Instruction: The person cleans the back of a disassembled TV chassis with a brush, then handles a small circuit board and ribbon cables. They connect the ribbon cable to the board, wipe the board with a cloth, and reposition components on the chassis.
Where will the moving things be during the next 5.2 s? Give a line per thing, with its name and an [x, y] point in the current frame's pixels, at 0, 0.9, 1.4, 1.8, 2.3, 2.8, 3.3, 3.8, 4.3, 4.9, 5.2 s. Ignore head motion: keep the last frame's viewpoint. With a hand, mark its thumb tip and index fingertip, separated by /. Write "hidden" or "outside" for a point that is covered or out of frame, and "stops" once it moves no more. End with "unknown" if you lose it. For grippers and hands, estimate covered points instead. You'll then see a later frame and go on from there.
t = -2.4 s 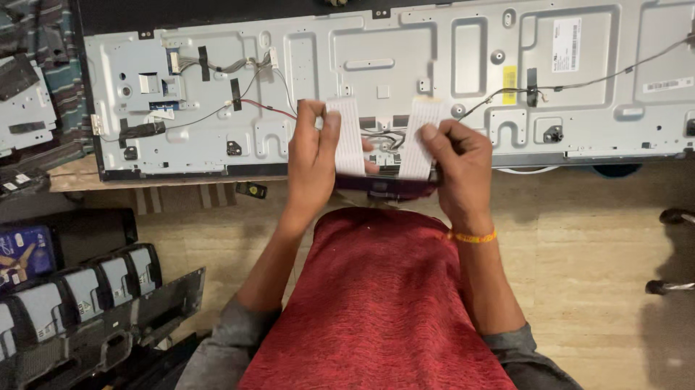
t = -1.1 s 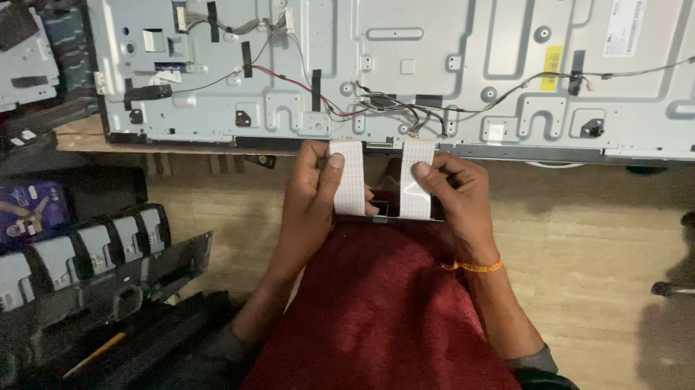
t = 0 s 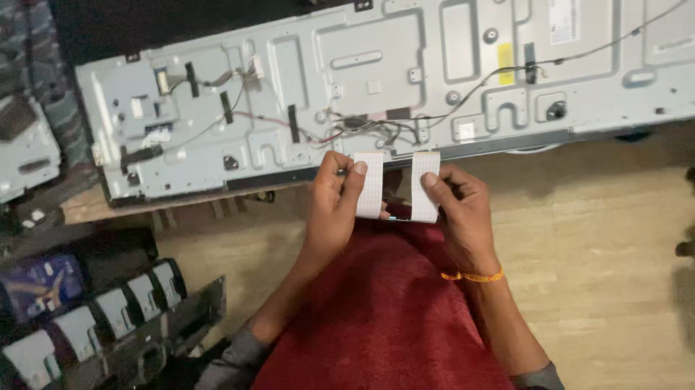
blue circuit board: [395, 218] hidden outside outside outside hidden hidden hidden hidden hidden hidden
white ribbon cable with blue ends: [369, 184] hidden outside outside outside hidden hidden hidden hidden hidden hidden
white ribbon cable with blue ends: [425, 186] [627, 240] outside outside outside hidden hidden hidden hidden hidden outside
left hand: [362, 166]/[358, 173] [597, 175]/[604, 149] [573, 183]/[562, 184] [544, 173]/[534, 180] [539, 192]/[530, 195] [573, 178]/[562, 181] [631, 133]/[630, 117] outside outside outside outside
right hand: [430, 176]/[424, 181] [581, 238]/[574, 226] outside outside outside outside [589, 237]/[607, 188] outside outside outside outside

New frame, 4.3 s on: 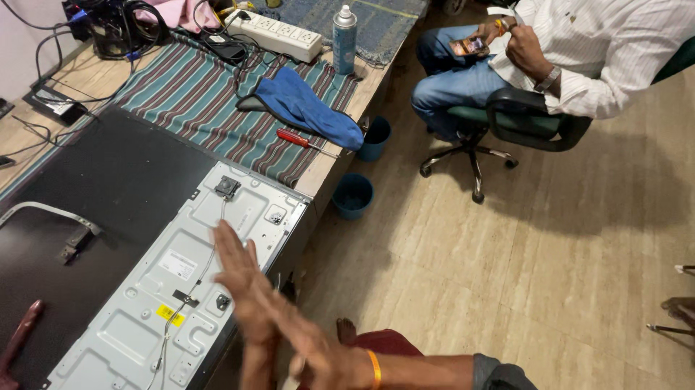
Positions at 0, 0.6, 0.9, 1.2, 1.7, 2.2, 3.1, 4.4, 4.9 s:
blue circuit board: [462, 40] [462, 40] [462, 40] [462, 40] [487, 99] [393, 169] [250, 332] [255, 324] [273, 308]
white ribbon cable with blue ends: [443, 42] [443, 42] [443, 42] [443, 42] [523, 111] [418, 128] [246, 273] [250, 281] [277, 259]
white ribbon cable with blue ends: hidden hidden [514, 99] [514, 99] [509, 127] [399, 179] outside [149, 307] [209, 287]
left hand: [221, 283]/[218, 232] [292, 329]/[293, 264] [190, 290]/[215, 241] [268, 312]/[310, 288] [238, 354]/[257, 346] [277, 308]/[285, 294] [288, 298]/[290, 284] [284, 308]/[289, 294] [292, 308]/[293, 291]
right hand: [301, 367]/[266, 287] [301, 245]/[283, 193] [250, 352]/[230, 301] [308, 251]/[299, 234] [489, 94]/[477, 116] [402, 178]/[406, 166] [286, 291]/[278, 278] [329, 238]/[317, 234] [330, 266]/[325, 265]

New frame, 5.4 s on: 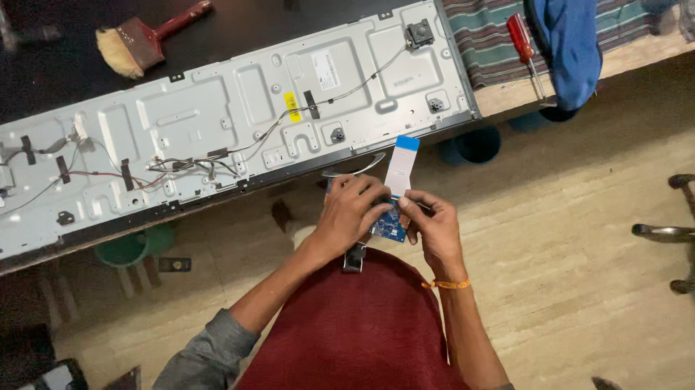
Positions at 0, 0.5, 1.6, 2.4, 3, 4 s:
blue circuit board: [384, 220] [385, 223] [381, 227] [370, 214] [366, 213] [379, 216]
white ribbon cable with blue ends: [402, 166] [400, 171] [397, 186] [406, 186] [404, 184] [390, 167]
white ribbon cable with blue ends: hidden hidden hidden [391, 182] [389, 179] [380, 161]
left hand: [388, 207]/[385, 190] [390, 206]/[385, 196] [389, 216]/[384, 206] [391, 217]/[391, 210] [387, 214]/[389, 205] [391, 201]/[383, 188]
right hand: [402, 200]/[399, 195] [402, 207]/[399, 200] [400, 215]/[398, 210] [403, 214]/[401, 205] [403, 210]/[399, 203] [399, 191]/[398, 190]

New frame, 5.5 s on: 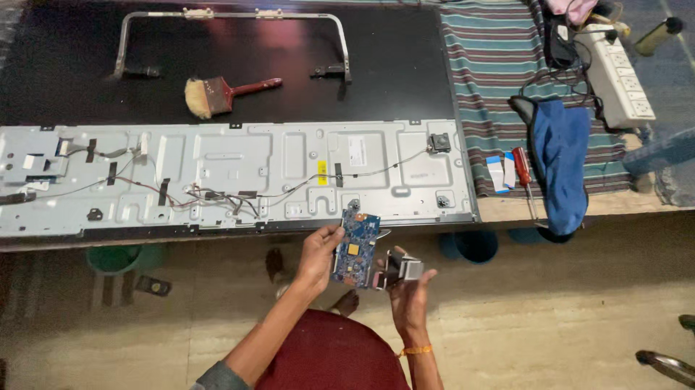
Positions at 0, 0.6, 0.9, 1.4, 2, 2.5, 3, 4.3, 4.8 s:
blue circuit board: [355, 249] [355, 251] [339, 243] [278, 220] [169, 191] [175, 196] [189, 195] [234, 164] [227, 170]
left hand: [342, 230]/[348, 230] [327, 240]/[338, 241] [322, 256]/[324, 258] [238, 231]/[247, 234] [126, 210]/[132, 202] [88, 202]/[104, 199] [97, 198]/[112, 195] [180, 205]/[176, 194] [179, 187]/[170, 172]
right hand: [435, 268]/[398, 249] [389, 261]/[396, 252] [371, 247]/[374, 238] [298, 218]/[303, 209] [159, 213]/[176, 198] [164, 211]/[169, 204] [174, 209]/[181, 202] [223, 153]/[228, 153] [215, 172]/[227, 150]

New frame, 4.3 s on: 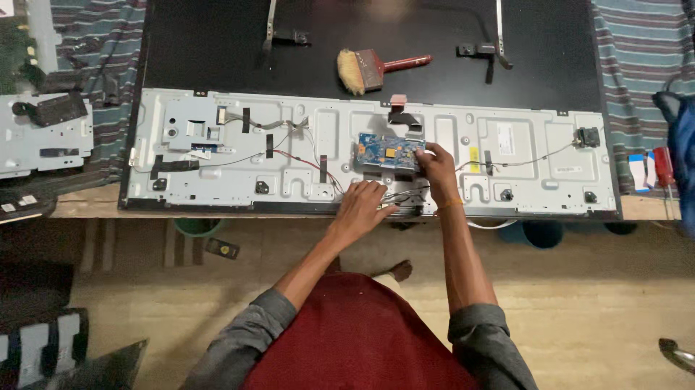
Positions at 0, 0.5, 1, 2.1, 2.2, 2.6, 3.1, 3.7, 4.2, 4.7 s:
blue circuit board: [390, 154] [383, 159] [379, 160] [377, 137] stops
left hand: [392, 208]/[383, 194] [370, 182]/[357, 164] [370, 183]/[357, 166] [371, 182]/[358, 161] [373, 181]/[357, 162] [366, 187]/[349, 174] [295, 145]/[287, 144] [65, 177]/[74, 179] [33, 165]/[46, 168] [32, 155]/[46, 158]
right hand: [419, 151]/[417, 150] [397, 167]/[412, 145] [396, 167]/[407, 144] [429, 158]/[431, 146] [429, 158]/[432, 147] [419, 163]/[422, 155] [352, 130]/[352, 126] [72, 136]/[71, 132] [29, 91]/[27, 85] [34, 57]/[37, 56]

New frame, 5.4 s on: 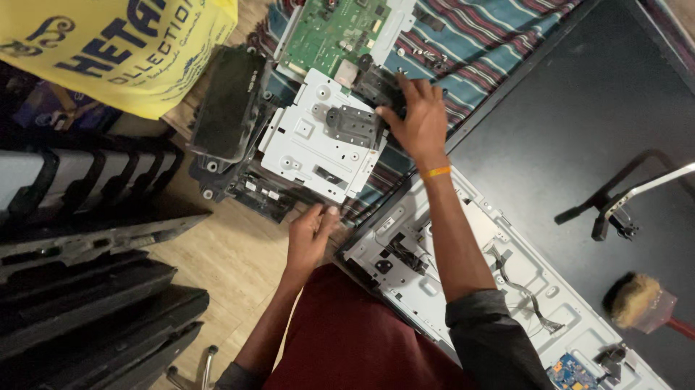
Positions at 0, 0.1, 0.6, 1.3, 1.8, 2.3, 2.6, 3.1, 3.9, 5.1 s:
silver metal cover plate: [324, 136] [324, 136] [312, 143] [330, 151] [339, 135] [270, 212] stops
small metal bracket: [379, 87] [378, 83] [436, 46] [421, 60] stops
dark perforated metal bracket: [355, 126] [355, 126] [355, 126] [411, 100] hidden hidden hidden hidden hidden hidden
crumpled white paper: hidden hidden hidden [278, 133] [278, 133] [275, 143] [314, 181] [367, 218] [330, 181] [327, 186]
left hand: [335, 210]/[335, 212] [332, 209]/[333, 211] [317, 198]/[321, 196] [346, 202]/[349, 199] [304, 203]/[294, 191] [262, 182]/[251, 176] [292, 221]/[285, 212] [341, 231]/[330, 212] [317, 187]/[327, 187] [314, 178]/[322, 178]
right hand: [380, 110]/[400, 76] [376, 110]/[392, 74] [451, 47]/[450, 39] [397, 153]/[418, 133] [424, 115]/[437, 91] [451, 142]/[459, 130] [356, 219]/[360, 199] [360, 237]/[381, 212] [320, 220]/[309, 200] [323, 235]/[323, 228]

